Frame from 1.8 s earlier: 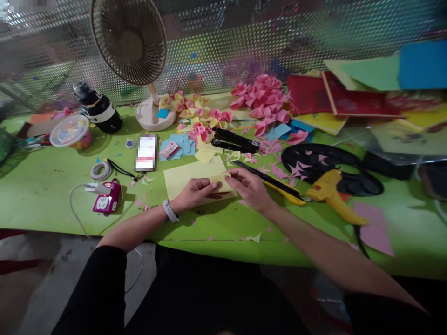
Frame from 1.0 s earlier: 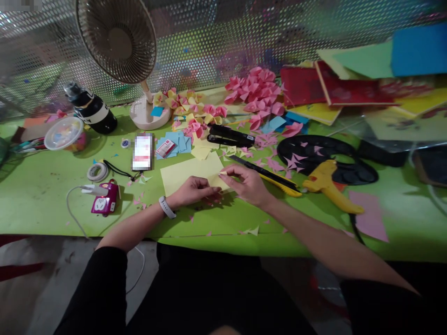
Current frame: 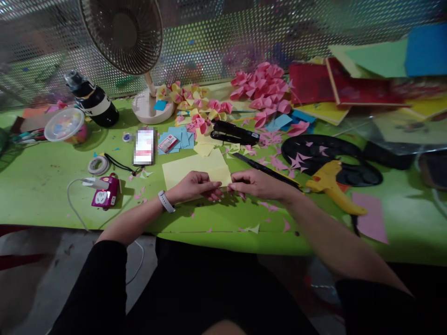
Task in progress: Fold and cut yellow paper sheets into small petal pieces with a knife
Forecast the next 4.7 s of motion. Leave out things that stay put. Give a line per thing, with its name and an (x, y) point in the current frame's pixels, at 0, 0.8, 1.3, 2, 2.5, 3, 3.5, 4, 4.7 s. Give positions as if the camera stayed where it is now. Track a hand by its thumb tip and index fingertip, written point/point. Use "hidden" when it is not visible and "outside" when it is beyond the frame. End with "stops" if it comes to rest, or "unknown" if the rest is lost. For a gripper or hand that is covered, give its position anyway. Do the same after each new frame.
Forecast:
small folded yellow paper: (220, 177) (222, 186) (220, 172) (207, 163) (205, 161) (207, 162) (211, 166) (214, 170) (213, 169)
yellow and black utility knife: (271, 174) (271, 174) (271, 174) (260, 169) (262, 156) (251, 163) (243, 167) (239, 172) (239, 172)
left hand: (223, 186)/(218, 191) (216, 183)/(208, 186) (208, 172)/(208, 173) (203, 160)/(197, 168) (200, 159)/(196, 166) (202, 162)/(198, 167) (204, 165)/(203, 170) (209, 167)/(205, 173) (208, 165)/(205, 173)
right hand: (227, 187)/(235, 193) (229, 181)/(231, 187) (225, 184)/(231, 191) (250, 172)/(261, 171) (251, 159)/(246, 151) (249, 166)/(238, 158) (244, 169)/(233, 164) (242, 173)/(231, 168) (242, 173)/(230, 169)

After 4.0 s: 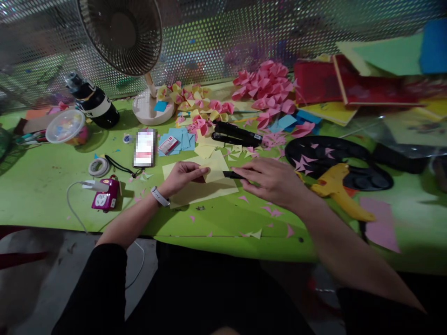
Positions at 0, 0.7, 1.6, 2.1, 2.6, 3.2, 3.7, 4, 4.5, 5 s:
small folded yellow paper: (214, 173) (214, 173) (207, 162) (203, 151) (206, 145) hidden hidden hidden hidden hidden
yellow and black utility knife: (240, 176) (240, 176) (245, 187) (257, 173) (259, 173) (280, 181) stops
yellow paper sheet: (201, 186) (201, 186) (201, 186) (201, 186) (201, 186) (200, 188) (192, 194) (189, 192) (192, 185) (189, 179)
left hand: (209, 170)/(205, 177) (208, 169)/(205, 176) (202, 159)/(199, 169) (196, 151)/(196, 153) (203, 145)/(202, 150) (198, 192)/(197, 170) (191, 208)/(200, 193) (192, 203)/(198, 201) (207, 225)/(211, 191) unknown
right hand: (244, 176)/(233, 171) (243, 177)/(232, 172) (241, 186)/(230, 185) (251, 176)/(246, 174) (253, 174)/(249, 173) (218, 196)/(209, 175) (229, 206)/(219, 190) (229, 203)/(223, 197) (223, 188)/(229, 191) (217, 219)/(211, 190)

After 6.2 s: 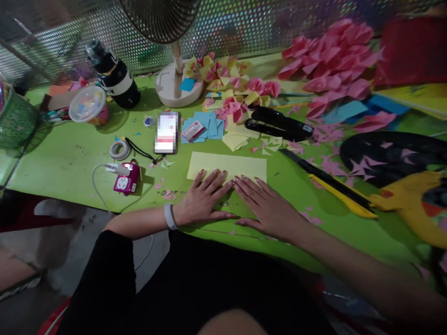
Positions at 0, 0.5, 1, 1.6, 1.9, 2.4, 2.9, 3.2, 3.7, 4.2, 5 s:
yellow and black utility knife: (329, 182) (329, 182) (329, 182) (329, 182) (329, 182) (329, 182) (329, 182) (329, 182) (329, 182) (329, 182) (321, 176)
left hand: (232, 220)/(234, 181) (233, 220)/(233, 180) (232, 218)/(233, 179) (230, 219)/(231, 179) (208, 216)/(208, 174) (206, 218)/(201, 174) (204, 217)/(201, 174) (202, 216)/(200, 174) (237, 187)/(213, 194) (200, 186)/(181, 191) (232, 198)/(246, 166)
right hand: (234, 221)/(237, 185) (234, 220)/(236, 185) (233, 220)/(236, 183) (235, 218)/(238, 184) (248, 223)/(251, 188) (228, 188)/(244, 197) (225, 187)/(244, 193) (264, 189)/(286, 197) (242, 190)/(266, 194) (244, 187)/(267, 195) (312, 177)/(312, 166)

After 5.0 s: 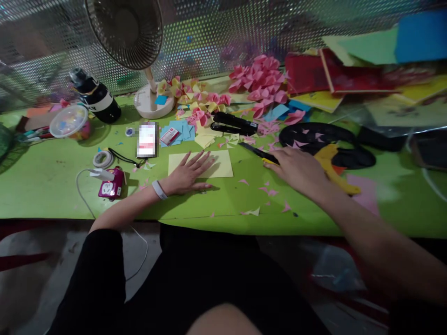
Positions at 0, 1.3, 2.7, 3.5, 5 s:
yellow and black utility knife: (267, 157) (255, 176) (230, 182) (233, 182) (218, 186)
left hand: (210, 188)/(217, 159) (208, 195)/(216, 170) (210, 197)/(216, 166) (218, 191)/(222, 164) (182, 175)/(193, 166)
right hand: (266, 162)/(266, 155) (262, 182)/(251, 177) (245, 189)/(236, 184) (244, 187)/(238, 181) (232, 192)/(222, 184)

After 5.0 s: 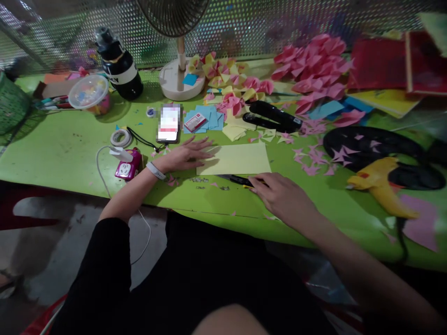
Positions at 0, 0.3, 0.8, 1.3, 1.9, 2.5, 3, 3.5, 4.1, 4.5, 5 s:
yellow and black utility knife: (248, 182) (239, 180) (228, 180) (247, 179) (312, 168) stops
yellow paper sheet: (230, 159) (228, 160) (226, 160) (232, 158) (214, 157) (245, 137) stops
yellow paper strip: hidden hidden hidden hidden (238, 161) (234, 160) (235, 160) (242, 155) (245, 164) (247, 173) (247, 170)
left hand: (204, 165)/(216, 157) (200, 166)/(211, 164) (200, 166)/(211, 164) (199, 164)/(211, 160) (198, 158)/(210, 146) (231, 142)/(231, 143) (233, 146)/(231, 146) (239, 159)/(242, 159) (248, 159)/(237, 172) (250, 165)/(239, 179) (252, 163)/(238, 177)
right hand: (256, 191)/(246, 181) (250, 185)/(240, 179) (244, 184)/(231, 179) (259, 184)/(249, 179) (243, 173)/(252, 169) (242, 172)/(235, 169) (248, 171)/(238, 171) (246, 162)/(250, 172) (257, 156)/(256, 139) (245, 164)/(238, 148) (256, 154)/(247, 155)

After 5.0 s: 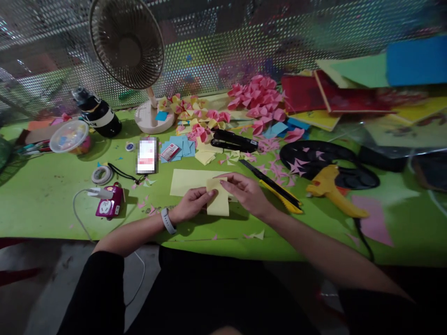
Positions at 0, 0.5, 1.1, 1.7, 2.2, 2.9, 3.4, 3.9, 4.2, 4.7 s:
yellow and black utility knife: (273, 186) (273, 186) (273, 186) (273, 186) (273, 186) (273, 186) (273, 186) (270, 184) (269, 180) (250, 173)
yellow paper strip: (217, 197) (218, 198) (222, 195) (212, 174) (211, 176) (214, 176) (212, 182) (201, 170) stops
left hand: (218, 192)/(213, 203) (219, 192)/(213, 202) (227, 210)/(220, 210) (218, 196)/(217, 192) (216, 199)/(215, 193) (212, 192)/(206, 182) (209, 185)/(207, 180) (196, 168)/(192, 167) (193, 166)/(188, 165) (193, 167)/(190, 166)
right hand: (220, 183)/(216, 183) (219, 184)/(220, 189) (222, 182)/(223, 187) (213, 193)/(219, 201) (215, 195)/(224, 202) (216, 196)/(223, 203) (215, 201)/(221, 206) (265, 186)/(273, 183) (267, 182)/(269, 179) (251, 176)/(240, 166)

